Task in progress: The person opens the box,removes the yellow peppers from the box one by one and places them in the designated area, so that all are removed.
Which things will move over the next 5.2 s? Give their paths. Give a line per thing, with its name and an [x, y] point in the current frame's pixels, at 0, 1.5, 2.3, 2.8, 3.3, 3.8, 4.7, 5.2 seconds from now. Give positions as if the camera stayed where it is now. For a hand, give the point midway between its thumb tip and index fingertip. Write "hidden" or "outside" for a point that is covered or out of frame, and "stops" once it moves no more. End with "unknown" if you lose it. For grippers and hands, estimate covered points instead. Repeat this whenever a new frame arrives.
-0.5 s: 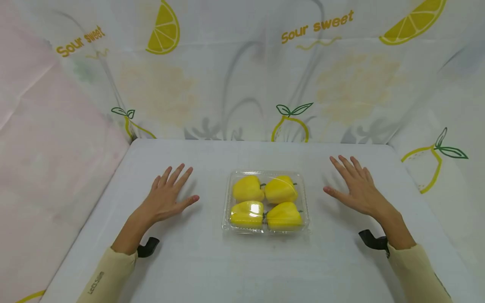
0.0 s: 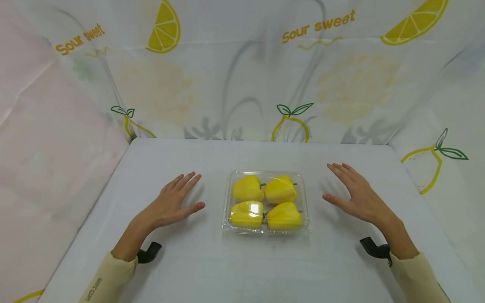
left hand: [197, 191] [216, 216] [219, 220] [219, 221] [219, 220] [222, 219] stops
right hand: [323, 182] [307, 214] [303, 216] stops

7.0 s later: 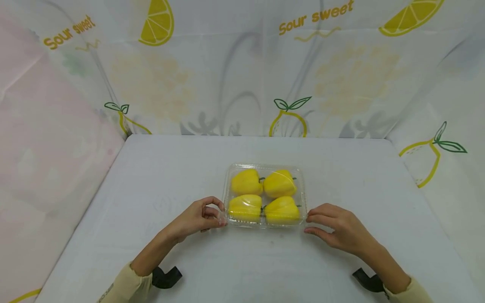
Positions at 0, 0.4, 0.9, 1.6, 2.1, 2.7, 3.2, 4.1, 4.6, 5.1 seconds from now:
clear plastic clamshell box: [264, 196] [264, 196] [264, 196] [264, 194] [264, 193] [264, 190] [265, 187] [265, 182] stops
right hand: [304, 230] [303, 231] [303, 229] [310, 218] [316, 200] [318, 169] [315, 148] [300, 148] [295, 155] [293, 156]

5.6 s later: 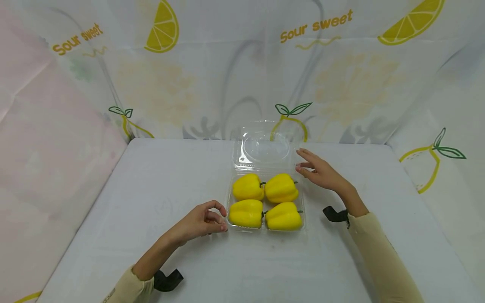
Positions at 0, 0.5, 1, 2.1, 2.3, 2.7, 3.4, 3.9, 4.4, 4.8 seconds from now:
right hand: [294, 161] [293, 164] [292, 165] [298, 172] [297, 175] [299, 183] [301, 198] [302, 205] [299, 210] [299, 209]

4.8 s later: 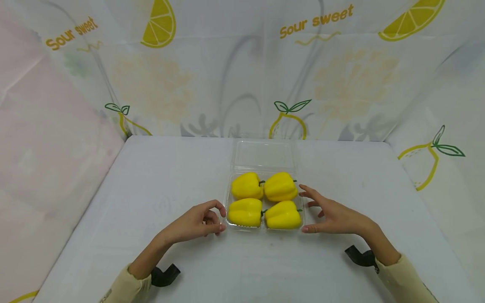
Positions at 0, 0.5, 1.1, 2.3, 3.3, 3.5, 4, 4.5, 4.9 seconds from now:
left hand: [220, 224] [223, 215] [237, 214] [246, 213] [246, 212] [246, 212] [244, 209] [239, 203] [235, 200]

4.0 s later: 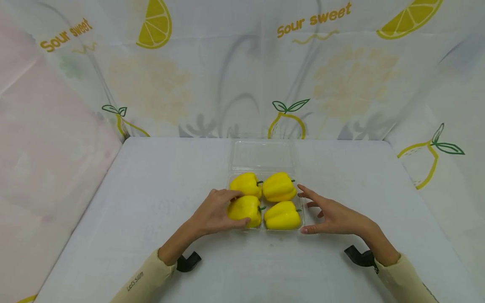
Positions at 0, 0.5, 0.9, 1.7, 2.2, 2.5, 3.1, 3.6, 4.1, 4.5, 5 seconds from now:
yellow bell pepper: [245, 211] [244, 209] [242, 206] [224, 197] [212, 189] [207, 185] [204, 184] [207, 184] stops
left hand: [243, 210] [238, 205] [234, 201] [214, 194] [201, 185] [195, 180] [193, 179] [198, 179] [197, 180] [195, 183] [202, 186]

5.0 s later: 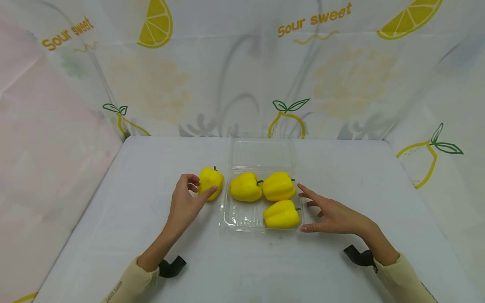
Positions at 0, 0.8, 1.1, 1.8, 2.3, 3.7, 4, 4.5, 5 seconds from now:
left hand: [203, 185] [228, 198] [236, 202] [254, 211] [264, 216] [277, 217] stops

